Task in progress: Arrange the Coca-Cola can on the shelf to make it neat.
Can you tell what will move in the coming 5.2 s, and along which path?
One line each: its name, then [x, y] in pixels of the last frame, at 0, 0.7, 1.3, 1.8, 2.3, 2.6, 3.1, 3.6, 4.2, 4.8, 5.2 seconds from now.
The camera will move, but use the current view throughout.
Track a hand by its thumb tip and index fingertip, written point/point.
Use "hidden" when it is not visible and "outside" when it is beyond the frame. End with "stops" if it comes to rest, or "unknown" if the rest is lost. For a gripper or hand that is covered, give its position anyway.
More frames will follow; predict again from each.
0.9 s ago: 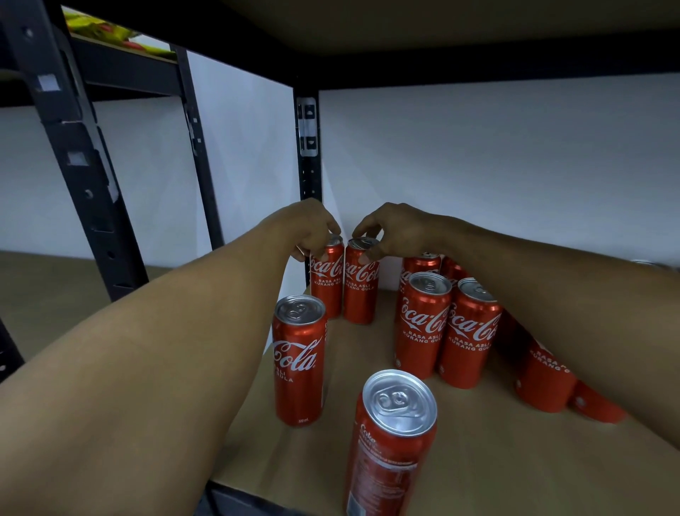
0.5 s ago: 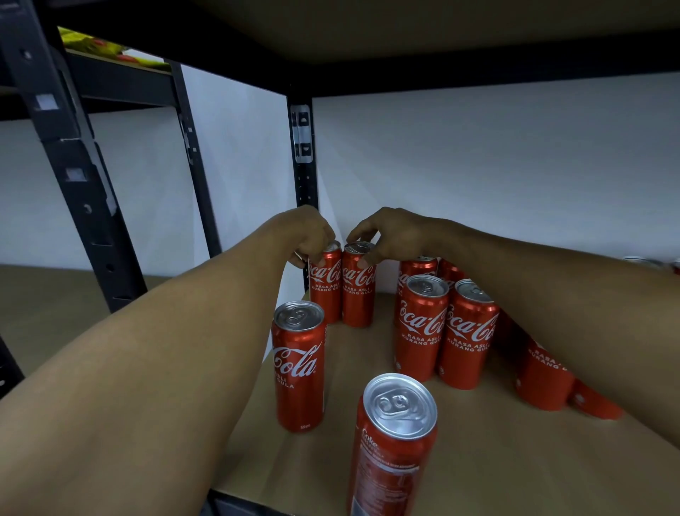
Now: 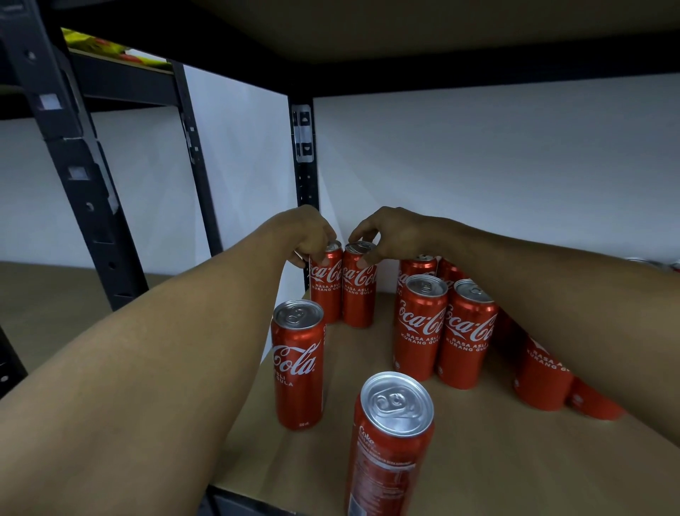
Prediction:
red Coca-Cola can: [359, 286] [359, 287] [365, 303] [365, 303] [365, 303] [365, 303] [365, 303] [365, 303] [365, 303] [365, 303] hidden
red Coca-Cola can: [297, 365] [297, 365] [297, 365] [300, 356] [300, 352] [301, 351] [306, 331] [308, 318] stops
red Coca-Cola can: [389, 449] [389, 449] [389, 449] [380, 434] [365, 326] [362, 330] [354, 323] [358, 322] [358, 316] stops
left hand: [325, 264]/[333, 240] [325, 264]/[334, 239] [342, 241]/[330, 214] [320, 352]/[322, 298] [316, 342]/[301, 291] [315, 338]/[304, 295] [322, 311]/[303, 274] [320, 303]/[285, 263] [316, 307]/[285, 265] [315, 328]/[286, 280] [313, 307]/[309, 263]
right hand: [358, 263]/[350, 239] [358, 264]/[350, 239] [358, 264]/[349, 232] [397, 472]/[354, 401] [366, 324]/[348, 287] [361, 321]/[341, 283] [360, 309]/[339, 271] [372, 309]/[332, 275] [354, 310]/[335, 266] [341, 297]/[366, 274] [373, 299]/[342, 264]

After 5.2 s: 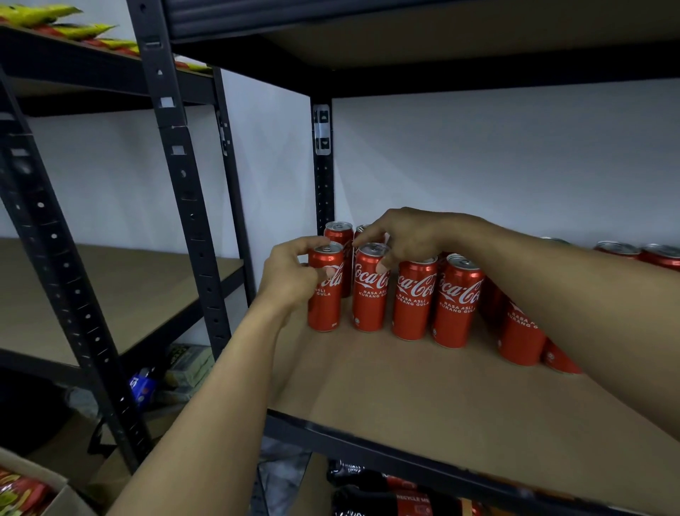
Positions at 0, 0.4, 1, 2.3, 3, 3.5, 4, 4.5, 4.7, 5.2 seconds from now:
red Coca-Cola can: [326, 287] [326, 282] [329, 282] [329, 280] [329, 281] [329, 281] [330, 274] [330, 265] stops
red Coca-Cola can: [370, 288] [369, 287] [365, 289] [352, 292] [352, 291] [353, 292] [376, 311] stops
left hand: [328, 272]/[326, 237] [332, 268]/[315, 236] [330, 317]/[308, 281] [334, 313]/[312, 284] [336, 313]/[312, 284] [337, 315]/[313, 285] [395, 265]/[393, 238] [421, 276]/[434, 239] [425, 276]/[439, 243] [422, 280]/[436, 244]
right hand: [378, 267]/[353, 239] [368, 269]/[354, 241] [372, 269]/[354, 240] [360, 266]/[352, 239] [372, 266]/[351, 240] [371, 271]/[356, 235] [472, 272]/[455, 242] [474, 281]/[452, 251] stops

